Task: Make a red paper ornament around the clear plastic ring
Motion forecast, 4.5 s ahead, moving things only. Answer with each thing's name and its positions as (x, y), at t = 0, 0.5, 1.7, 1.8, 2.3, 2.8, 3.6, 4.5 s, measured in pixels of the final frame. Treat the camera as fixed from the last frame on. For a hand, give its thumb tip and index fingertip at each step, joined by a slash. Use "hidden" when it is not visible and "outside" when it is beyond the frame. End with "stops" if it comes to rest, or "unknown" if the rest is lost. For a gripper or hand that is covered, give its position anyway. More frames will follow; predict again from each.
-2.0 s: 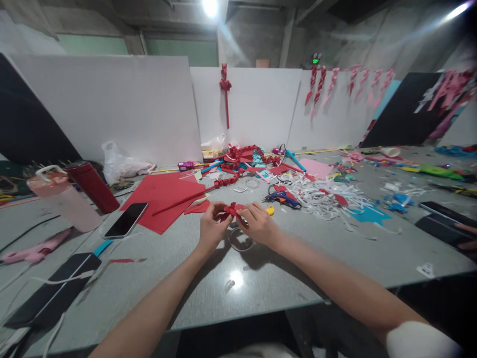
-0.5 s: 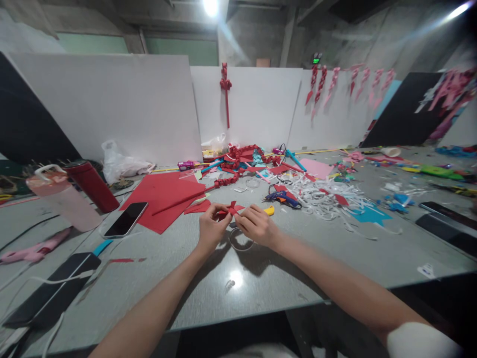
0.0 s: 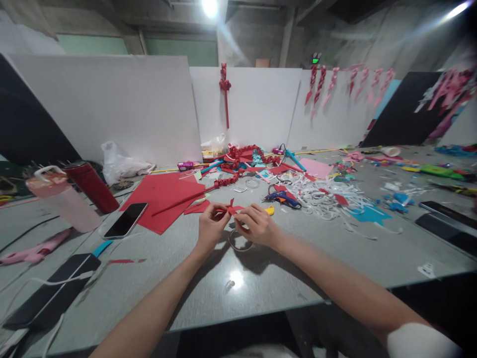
left hand: (232, 211)/(225, 211) (234, 211)/(231, 213) (234, 214)/(232, 211) (232, 214)/(230, 210) (234, 214)/(230, 213) (233, 213)/(229, 212) (234, 217)/(233, 213) (232, 215)/(234, 215)
right hand: (237, 221)/(233, 221) (237, 214)/(236, 213) (240, 212)/(240, 211) (241, 211)/(241, 211) (235, 214)/(234, 214) (238, 213)/(234, 215) (241, 214)/(234, 213) (238, 211)/(239, 212)

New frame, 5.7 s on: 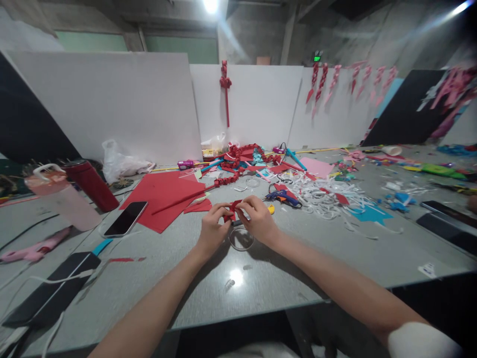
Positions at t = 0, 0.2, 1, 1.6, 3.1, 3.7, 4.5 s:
red folded paper ornament: (233, 212) (232, 212) (234, 216) (233, 215) (233, 219) (229, 221) (228, 220)
left hand: (228, 217)/(233, 217) (229, 218)/(234, 218) (232, 222)/(236, 222) (229, 218)/(233, 219) (233, 208)/(231, 212) (231, 206)/(227, 212) (224, 202)/(229, 211)
right hand: (239, 210)/(235, 209) (238, 210)/(234, 209) (238, 214)/(236, 215) (238, 212)/(236, 215) (239, 217)/(234, 217) (237, 221)/(232, 224) (237, 224)/(230, 224)

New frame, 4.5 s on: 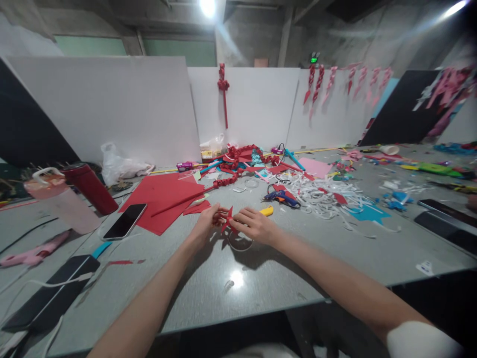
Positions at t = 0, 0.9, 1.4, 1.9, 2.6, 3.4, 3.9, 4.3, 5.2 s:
red folded paper ornament: (227, 221) (229, 213) (231, 213) (231, 213) (230, 215) (238, 229) stops
left hand: (223, 203)/(228, 212) (229, 214)/(228, 210) (232, 216)/(231, 212) (232, 215)/(231, 210) (236, 220)/(229, 220) (238, 225)/(236, 227) (238, 224)/(236, 225) (238, 223)/(236, 223) (238, 221)/(234, 222)
right hand: (236, 225)/(229, 225) (236, 218)/(232, 212) (234, 218)/(233, 211) (235, 217)/(234, 211) (236, 221)/(235, 217) (236, 221)/(238, 224) stops

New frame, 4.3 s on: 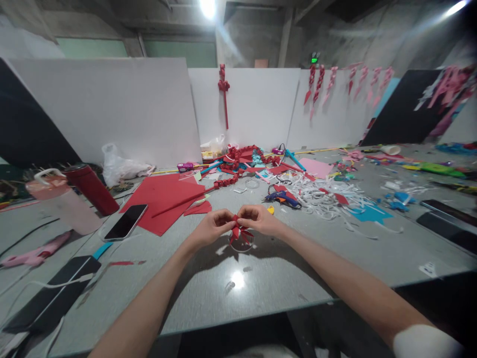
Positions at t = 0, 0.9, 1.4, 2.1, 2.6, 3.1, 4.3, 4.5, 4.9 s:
red folded paper ornament: (238, 229) (237, 227) (237, 227) (236, 224) (235, 220) (235, 216) stops
left hand: (239, 224)/(236, 224) (239, 222)/(234, 223) (240, 224)/(234, 225) (238, 220)/(235, 221) (237, 218)/(234, 219) (242, 223)/(234, 212) (240, 219)/(231, 211) stops
right hand: (237, 222)/(238, 223) (237, 220)/(238, 222) (237, 222)/(241, 224) (238, 222)/(240, 226) (238, 220)/(239, 224) (242, 211)/(243, 217) (242, 209)/(243, 215) stops

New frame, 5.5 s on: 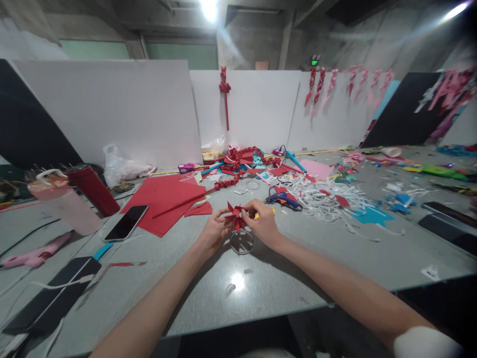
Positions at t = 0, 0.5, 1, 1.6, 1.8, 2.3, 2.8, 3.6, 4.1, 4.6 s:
red folded paper ornament: (236, 215) (235, 215) (235, 222) (233, 228) (232, 228) (233, 229) (232, 228) (234, 221) stops
left hand: (236, 218)/(230, 211) (236, 217)/(226, 207) (232, 220)/(233, 213) (235, 218)/(233, 220) (236, 218)/(234, 220) (237, 218)/(233, 221) (237, 216)/(232, 219) (237, 218)/(234, 213) (235, 216)/(234, 218) (234, 218)/(235, 217)
right hand: (243, 210)/(244, 214) (244, 211)/(243, 214) (243, 217)/(239, 217) (238, 226)/(233, 224) (238, 227)/(234, 226) (240, 228)/(231, 226) (239, 231)/(235, 232) (238, 220)/(237, 219) stops

